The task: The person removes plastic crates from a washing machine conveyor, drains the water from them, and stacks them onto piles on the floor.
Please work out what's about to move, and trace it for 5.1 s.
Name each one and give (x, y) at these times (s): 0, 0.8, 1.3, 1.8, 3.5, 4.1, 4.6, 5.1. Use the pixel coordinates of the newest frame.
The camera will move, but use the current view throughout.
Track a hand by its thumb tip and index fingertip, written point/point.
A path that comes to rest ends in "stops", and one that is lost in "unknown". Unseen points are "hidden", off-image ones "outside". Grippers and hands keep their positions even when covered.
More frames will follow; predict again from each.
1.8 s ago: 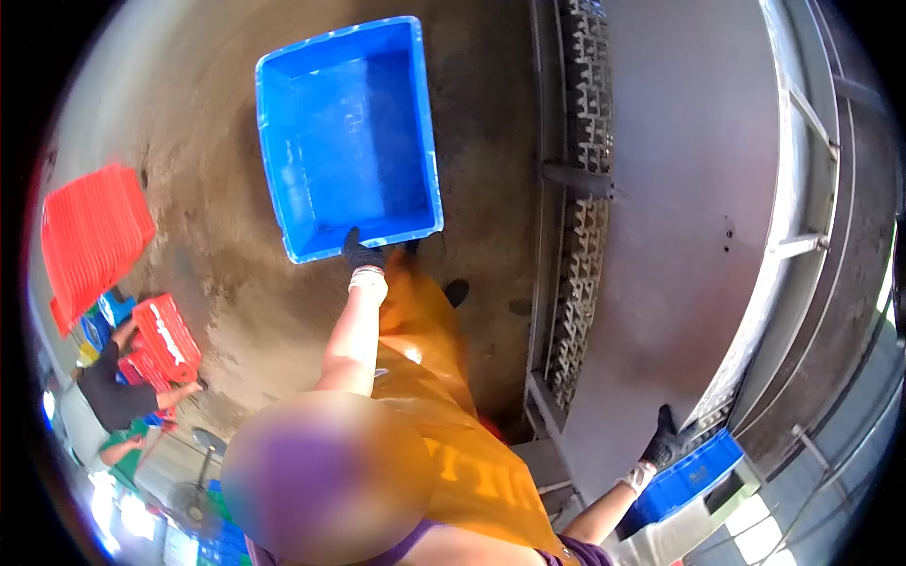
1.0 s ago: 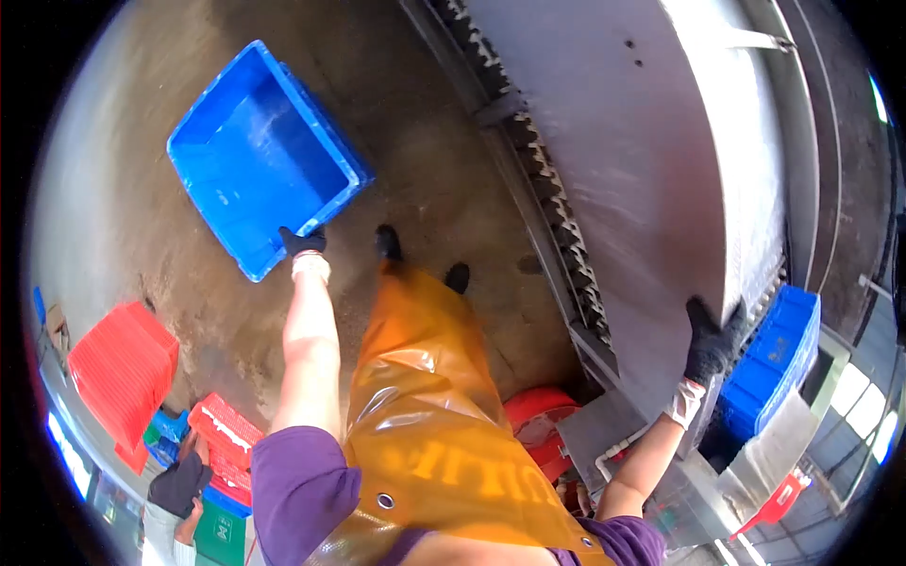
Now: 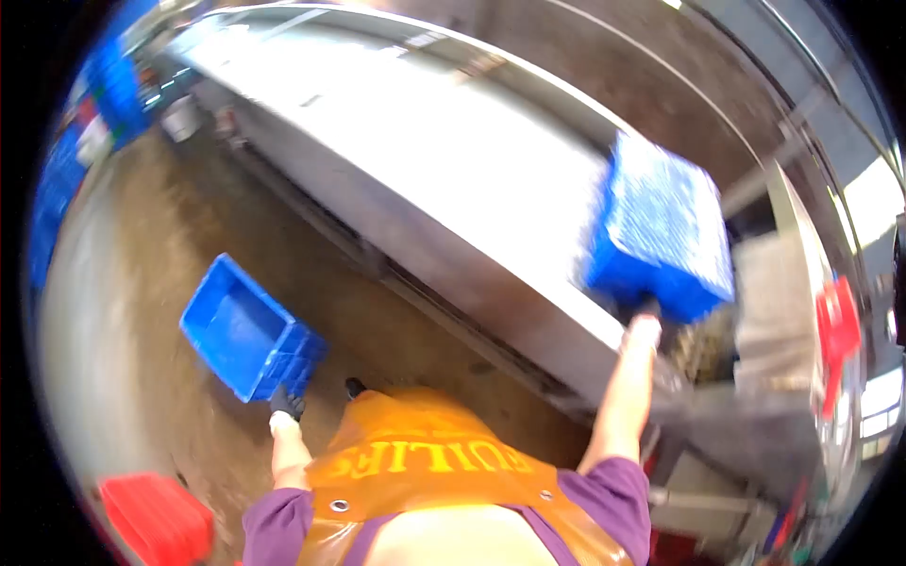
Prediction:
blue plastic crate: (660, 229) (492, 126) (286, 205) (208, 309) (220, 311) stops
blue plastic crate: hidden hidden hidden (679, 327) (757, 298) (741, 293) (740, 287) (713, 243)
left hand: (277, 386)/(285, 387) (379, 293)/(360, 259) (280, 296)/(289, 289) (234, 344)/(241, 343) (546, 250)/(543, 245) (550, 253)/(543, 247) (549, 254)/(540, 248) (542, 266)/(543, 250)
right hand: (648, 293)/(642, 283) (517, 179)/(547, 153) (355, 302)/(348, 283) (459, 260)/(494, 223) (752, 356)/(752, 380) (721, 339)/(713, 325) (707, 326)/(705, 314) (698, 318)/(704, 314)

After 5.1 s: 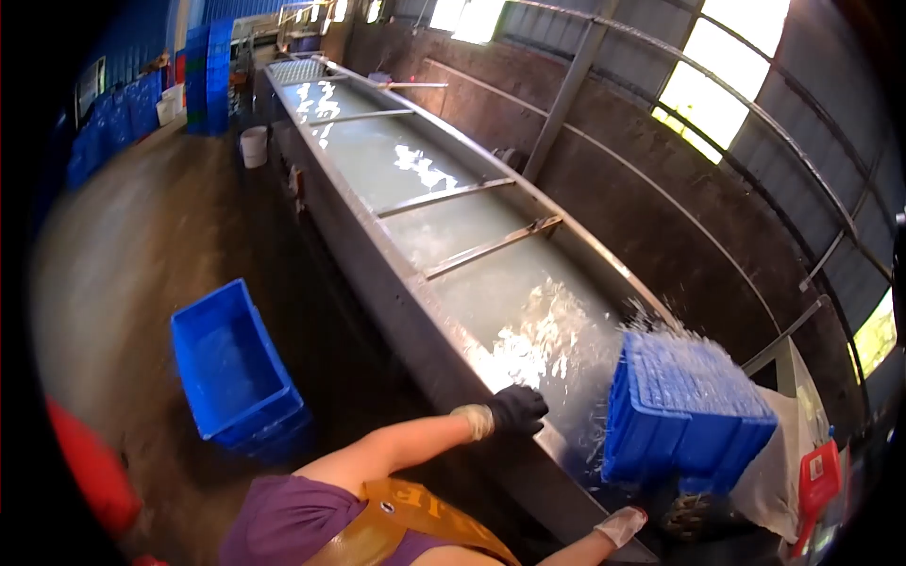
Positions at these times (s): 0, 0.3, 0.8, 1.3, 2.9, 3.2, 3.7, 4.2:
blue plastic crate: (682, 413) (591, 359) (256, 347) (189, 353) (342, 391) stops
blue plastic crate: hidden hidden hidden hidden (737, 481) (744, 465) (723, 480) (727, 466)
left hand: (538, 422)/(541, 409) (506, 404)/(504, 378) (344, 362)/(343, 358) (229, 376)/(235, 379) (604, 450)/(591, 445) (606, 447)/(597, 443) (612, 451)/(602, 447) (612, 452)/(598, 448)
right hand: (662, 470)/(669, 466) (603, 399)/(627, 384) (351, 394)/(349, 382) (508, 368)/(522, 362) (664, 501)/(675, 494) (731, 497)/(738, 500) (715, 516)/(717, 508) (697, 482)/(698, 470)

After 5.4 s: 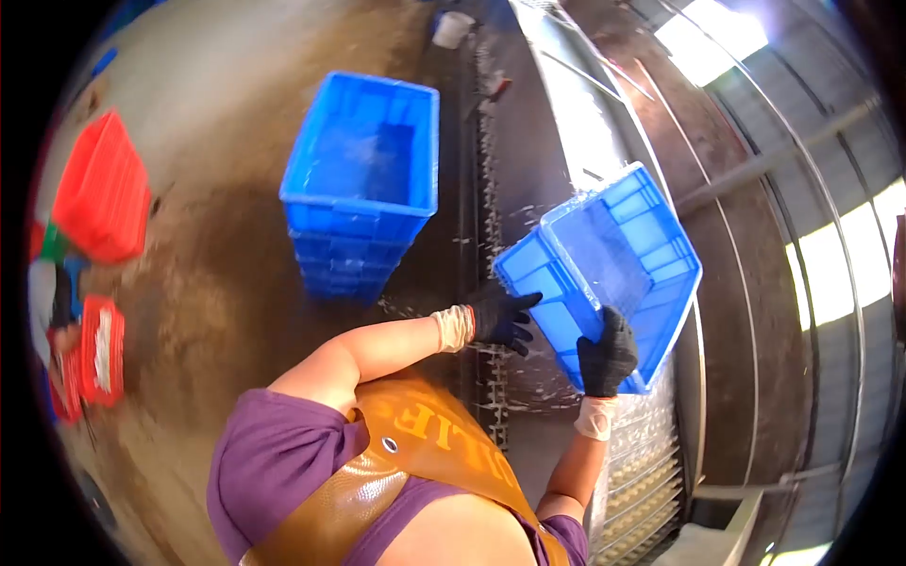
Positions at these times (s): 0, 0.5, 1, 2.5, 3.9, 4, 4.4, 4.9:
blue plastic crate: (602, 276) (481, 191) (371, 129) hidden (390, 130) stops
blue plastic crate: hidden hidden hidden hidden (652, 560) (652, 558) (651, 552) (685, 470)
left hand: (541, 296)/(539, 300) (481, 271)/(494, 270) (361, 232)/(359, 236) (601, 472)/(623, 467) (610, 480)/(621, 477) (613, 476)/(622, 476) (608, 477)/(619, 478) (600, 498)/(610, 494)
right hand: (595, 333)/(610, 307) (517, 269)/(513, 229) (390, 175)/(375, 144) (622, 562)/outside outside outside (640, 550)/(637, 541) (673, 510)/(672, 502)

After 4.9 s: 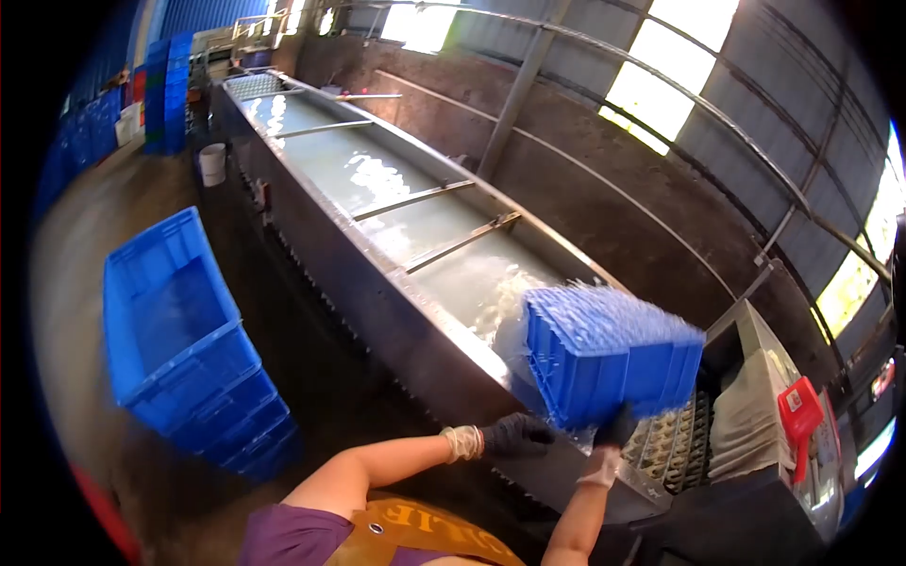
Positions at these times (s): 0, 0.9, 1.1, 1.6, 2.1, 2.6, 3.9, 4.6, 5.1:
blue plastic crate: (609, 357) (412, 303) (400, 316) (357, 296) (120, 330) (113, 309) hidden hidden hidden
left hand: (543, 449)/(550, 438) (359, 385)/(329, 326) (368, 414)/(330, 364) (317, 405)/(268, 335) (146, 411)/(103, 383) (135, 389)/(107, 378) (566, 450)/(583, 420) (574, 458)/(591, 427) (583, 465)/(598, 432)
right hand: (631, 395)/(627, 388) (481, 385)/(487, 358) (465, 396)/(484, 357) (456, 397)/(486, 364) (244, 357)/(257, 301) (213, 334)/(223, 295) (639, 479)/(651, 476) (647, 485)/(655, 481) (650, 486)/(656, 485)

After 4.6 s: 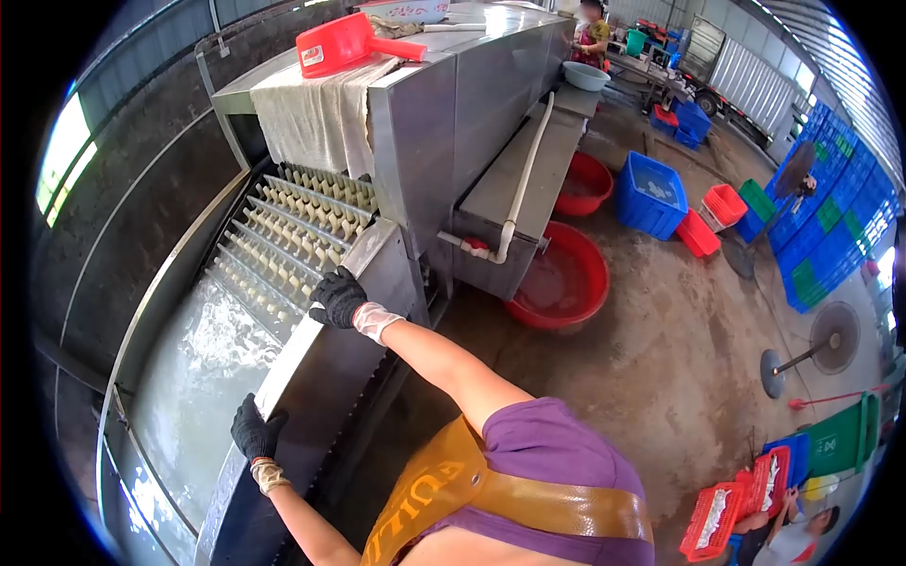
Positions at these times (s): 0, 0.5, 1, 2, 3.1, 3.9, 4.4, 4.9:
right hand: (313, 316)/(315, 297) (318, 308)/(322, 291) (319, 306)/(323, 288) (317, 308)/(322, 292) (319, 309)/(323, 294) (321, 307)/(327, 293) (318, 299)/(326, 288) (331, 274)/(329, 263)

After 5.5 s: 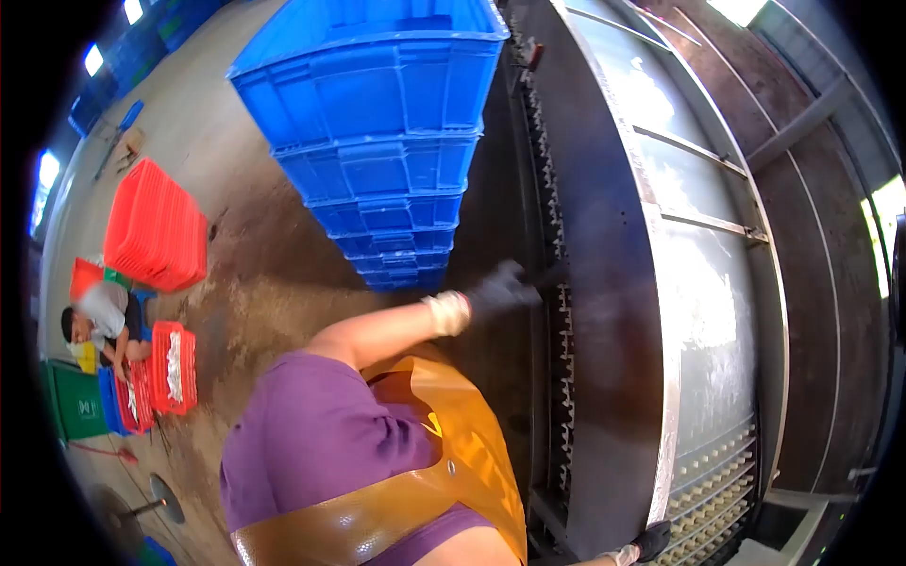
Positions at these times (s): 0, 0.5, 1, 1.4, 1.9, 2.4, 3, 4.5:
blue plastic crate: (396, 243) (405, 241) (408, 221) (405, 218) (391, 222) (391, 222) (391, 222) hidden
blue plastic crate: (389, 215) (404, 211) (403, 183) (390, 186) (385, 187) (385, 187) (385, 187) hidden
blue plastic crate: (382, 168) (380, 168) (387, 140) (374, 137) (378, 132) (378, 132) (378, 132) hidden
blue plastic crate: (382, 166) (380, 166) (387, 136) (374, 134) (379, 131) (379, 131) (379, 131) hidden
blue plastic crate: (371, 68) (363, 100) (383, 46) (346, 77) (402, 43) (402, 43) (402, 43) hidden
blue plastic crate: (401, 263) (407, 259) (410, 244) (412, 240) (395, 247) (395, 247) (395, 247) hidden
left hand: (525, 283)/(523, 282) (374, 188)/(383, 192) (376, 167)/(377, 163) (384, 207)/(389, 208) (388, 313)/(386, 312) (408, 344)/(411, 340) (403, 354)/(408, 351) (683, 411)/(696, 400)
right hand: (663, 523)/(659, 528) (671, 521)/(665, 526) (664, 537)/(653, 547) (664, 541)/(655, 546) (662, 545)/(653, 549) (651, 557)/(642, 558) (652, 565)/outside outside

